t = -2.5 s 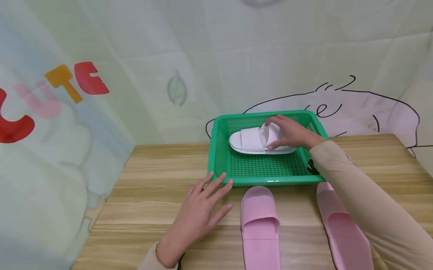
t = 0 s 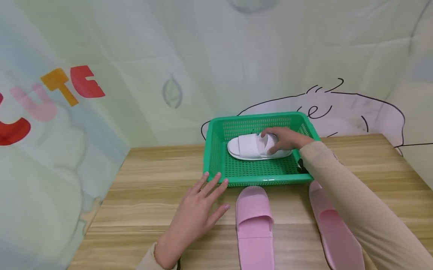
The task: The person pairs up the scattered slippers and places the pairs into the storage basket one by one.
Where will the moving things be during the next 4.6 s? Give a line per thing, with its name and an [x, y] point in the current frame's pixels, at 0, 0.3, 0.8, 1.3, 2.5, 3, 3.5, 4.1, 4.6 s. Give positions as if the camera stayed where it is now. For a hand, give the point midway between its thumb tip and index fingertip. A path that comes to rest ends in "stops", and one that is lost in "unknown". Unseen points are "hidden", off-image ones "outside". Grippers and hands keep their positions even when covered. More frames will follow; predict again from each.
right hand: [256, 145] [256, 141] [256, 145] [256, 142] [258, 126] [260, 127] [268, 148] [280, 165] [288, 185]

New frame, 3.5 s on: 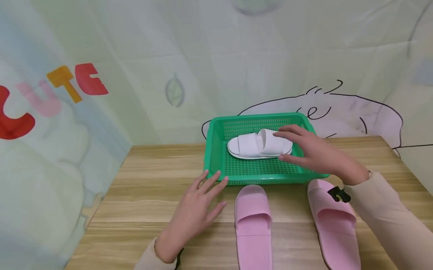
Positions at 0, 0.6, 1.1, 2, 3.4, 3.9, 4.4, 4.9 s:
pink slipper: [253, 230] [253, 230] [253, 230] [253, 230] [255, 228] [253, 229] [250, 231] [242, 226]
right hand: [268, 147] [279, 163] [287, 184] [292, 192] stops

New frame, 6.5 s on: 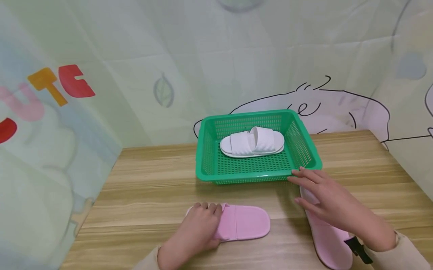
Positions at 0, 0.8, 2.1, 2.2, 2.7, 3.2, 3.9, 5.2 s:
pink slipper: [228, 222] [228, 222] [229, 222] [229, 222] [228, 222] [229, 223] [228, 222] [232, 212]
pink slipper: [326, 224] [326, 224] [321, 221] [317, 221] [314, 218] stops
left hand: [211, 221] [210, 223] [210, 224] [210, 224] [210, 224] [210, 224] [210, 223] [214, 210]
right hand: [282, 189] [289, 194] [302, 197] [303, 196] [304, 195] [313, 211] stops

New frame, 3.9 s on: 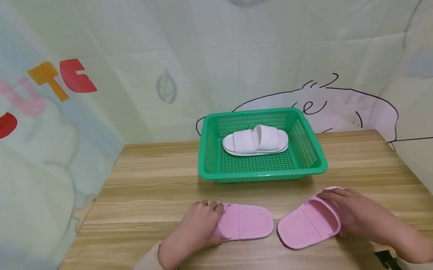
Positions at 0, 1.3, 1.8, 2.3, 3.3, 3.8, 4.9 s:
pink slipper: [231, 221] [235, 212] [239, 205] [240, 204] [239, 205] [243, 208] [248, 214]
pink slipper: [318, 218] [318, 218] [317, 218] [318, 218] [311, 215] [306, 212] [306, 218]
left hand: [213, 222] [217, 209] [221, 204] [221, 202] [220, 204] [223, 206] [228, 211]
right hand: [314, 213] [314, 213] [314, 213] [316, 212] [307, 212] [306, 209] [296, 216]

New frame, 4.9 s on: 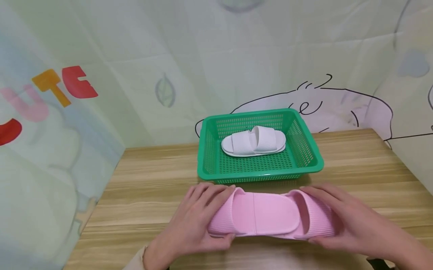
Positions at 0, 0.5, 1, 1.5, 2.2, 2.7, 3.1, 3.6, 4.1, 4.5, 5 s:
pink slipper: [246, 213] [250, 215] [254, 216] [255, 217] [257, 217] [258, 218] [256, 217] [255, 214] [256, 213] [265, 213] [279, 209]
pink slipper: [302, 215] [301, 215] [296, 217] [286, 218] [283, 219] [281, 220] [279, 220] [279, 217] [281, 215] [290, 214] [308, 212]
left hand: [227, 210] [230, 211] [234, 212] [236, 212] [240, 212] [244, 215] [241, 214] [239, 210] [240, 208] [232, 205] [221, 197]
right hand: [293, 214] [286, 214] [280, 215] [271, 215] [266, 217] [264, 219] [262, 220] [263, 213] [267, 215] [276, 213] [294, 209]

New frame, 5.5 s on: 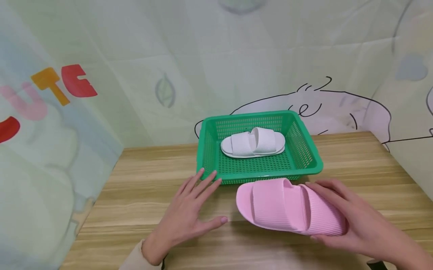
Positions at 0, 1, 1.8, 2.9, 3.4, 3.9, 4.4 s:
pink slipper: [287, 207] [288, 197] [278, 160] [255, 145] [253, 155] [251, 161] [249, 163]
pink slipper: [315, 211] [315, 201] [303, 163] [276, 146] [271, 155] [268, 159] [266, 162]
right hand: [297, 210] [298, 201] [288, 166] [263, 146] [260, 154] [259, 157] [256, 161]

